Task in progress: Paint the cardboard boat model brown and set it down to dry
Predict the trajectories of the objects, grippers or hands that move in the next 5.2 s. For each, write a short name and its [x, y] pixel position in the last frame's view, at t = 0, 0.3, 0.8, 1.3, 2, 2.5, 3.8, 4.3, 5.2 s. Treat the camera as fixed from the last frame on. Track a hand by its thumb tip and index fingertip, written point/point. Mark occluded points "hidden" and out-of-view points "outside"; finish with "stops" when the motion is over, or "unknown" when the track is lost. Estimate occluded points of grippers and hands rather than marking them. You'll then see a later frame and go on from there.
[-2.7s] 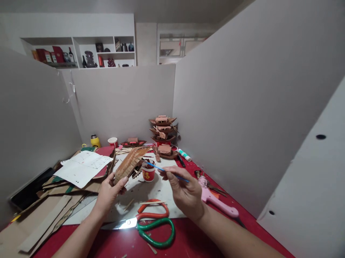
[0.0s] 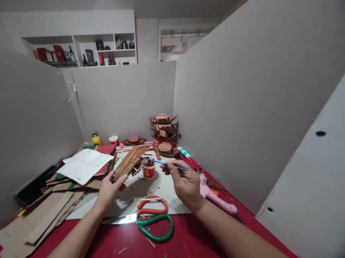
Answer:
thin blue paintbrush: [164, 164] [154, 176] [155, 174] [161, 171] [165, 169] [163, 168] [166, 171] [167, 172] [180, 162]
right hand: [168, 165]/[164, 164] [157, 176]/[154, 177] [157, 174]/[154, 174] [164, 173]/[161, 172] [169, 171]/[165, 169] [167, 173]/[163, 168] [171, 174]/[166, 170] [172, 176]/[166, 171] [182, 165]/[178, 160]

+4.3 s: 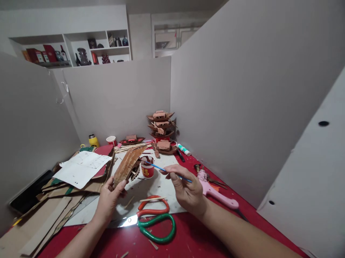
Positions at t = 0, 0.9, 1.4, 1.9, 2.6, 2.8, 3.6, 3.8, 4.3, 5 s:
thin blue paintbrush: [166, 172] [179, 161] [171, 164] [159, 179] [154, 186] [159, 181] [165, 177] [166, 174] [161, 182] [154, 187]
right hand: [171, 176]/[165, 171] [181, 164]/[177, 159] [175, 168]/[171, 164] [165, 185]/[159, 181] [163, 192]/[155, 188] [167, 188]/[160, 183] [170, 182]/[164, 178] [170, 179]/[164, 174] [167, 188]/[160, 183] [162, 192]/[155, 188]

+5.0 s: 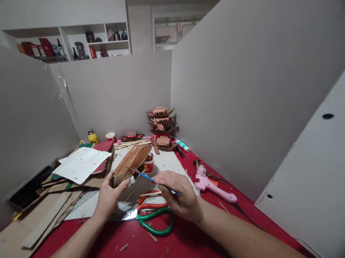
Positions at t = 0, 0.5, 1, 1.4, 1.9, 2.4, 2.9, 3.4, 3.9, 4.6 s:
thin blue paintbrush: [154, 181] [164, 171] [160, 173] [160, 176] [164, 172] [172, 164] [170, 165] [174, 162] [174, 162] [177, 158]
right hand: [162, 186]/[155, 182] [167, 176]/[163, 177] [165, 174]/[162, 177] [165, 176]/[162, 180] [169, 175]/[166, 178] [175, 168]/[171, 168] [173, 168]/[170, 169] [175, 165]/[172, 165] [176, 165]/[174, 164] [180, 160]/[177, 160]

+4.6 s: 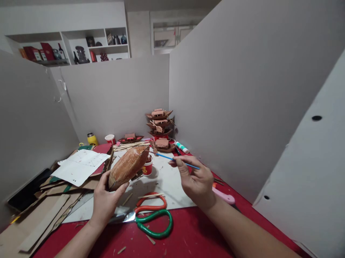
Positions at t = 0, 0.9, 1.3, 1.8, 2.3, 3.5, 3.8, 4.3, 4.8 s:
thin blue paintbrush: [174, 160] [164, 170] [167, 166] [166, 169] [161, 176] [164, 171] [169, 169] [168, 172] [161, 179]
left hand: [125, 181]/[115, 172] [127, 184]/[116, 173] [128, 185]/[116, 172] [126, 182]/[115, 173] [126, 180]/[116, 172] [124, 178]/[119, 177] [123, 178]/[121, 177] [124, 178]/[123, 179] [125, 179]/[123, 181]
right hand: [176, 162]/[173, 162] [168, 174]/[164, 171] [171, 170]/[168, 168] [170, 172]/[166, 173] [168, 178]/[163, 178] [169, 176]/[164, 174] [171, 173]/[168, 171] [172, 176]/[170, 172] [166, 183]/[161, 180]

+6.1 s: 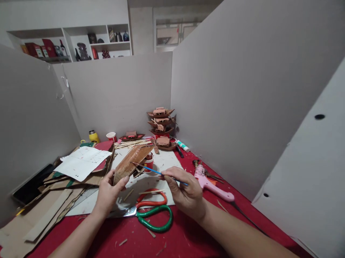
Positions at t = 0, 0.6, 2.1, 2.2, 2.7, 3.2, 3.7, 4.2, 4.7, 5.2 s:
brown cardboard boat model: [132, 163] [131, 162] [120, 163] [120, 163] [115, 157] [123, 158] [109, 151] [119, 147] [132, 150] [132, 158]
thin blue paintbrush: [161, 174] [158, 178] [153, 150] [152, 150] [160, 145] [164, 153] [149, 162] [144, 172] [150, 172] [156, 172]
left hand: [129, 176]/[124, 176] [128, 176]/[123, 175] [109, 167]/[123, 173] [110, 169]/[124, 174] [108, 167]/[117, 166] [120, 181]/[112, 166] [106, 166]/[112, 161] [121, 167]/[127, 162] [134, 173]/[134, 161] [137, 186]/[134, 165]
right hand: [165, 179]/[160, 176] [164, 182]/[159, 180] [164, 145]/[160, 148] [161, 146]/[157, 150] [168, 140]/[166, 143] [169, 149]/[165, 151] [143, 171]/[146, 161] [122, 183]/[133, 160] [133, 181]/[138, 164] [142, 178]/[145, 164]

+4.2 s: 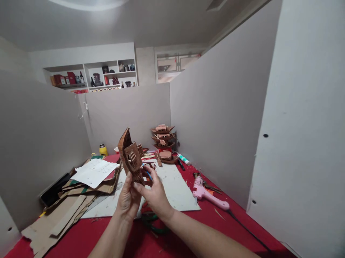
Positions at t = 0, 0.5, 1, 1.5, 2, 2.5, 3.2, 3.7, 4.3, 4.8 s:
brown cardboard boat model: [131, 156] [141, 159] [140, 164] [149, 160] [144, 169] [140, 178] [141, 181] [142, 178] [148, 166] [142, 162]
thin blue paintbrush: [150, 176] [154, 176] [159, 176] [168, 163] [162, 164] [158, 173] [160, 175] [162, 173] [153, 174] [146, 175]
left hand: [132, 171]/[136, 168] [142, 176]/[141, 168] [145, 184]/[142, 170] [125, 191]/[123, 192] [117, 182]/[113, 173] [131, 183]/[122, 165] [134, 192]/[127, 166] [126, 183]/[117, 167] [110, 178]/[107, 176] [109, 180]/[106, 177]
right hand: [133, 183]/[141, 166] [142, 181]/[145, 169] [148, 180]/[150, 171] [162, 178]/[164, 165] [161, 185]/[160, 169] [159, 192]/[154, 176] [158, 192]/[153, 176] [159, 188]/[155, 174] [165, 172]/[159, 170] [159, 168]/[154, 169]

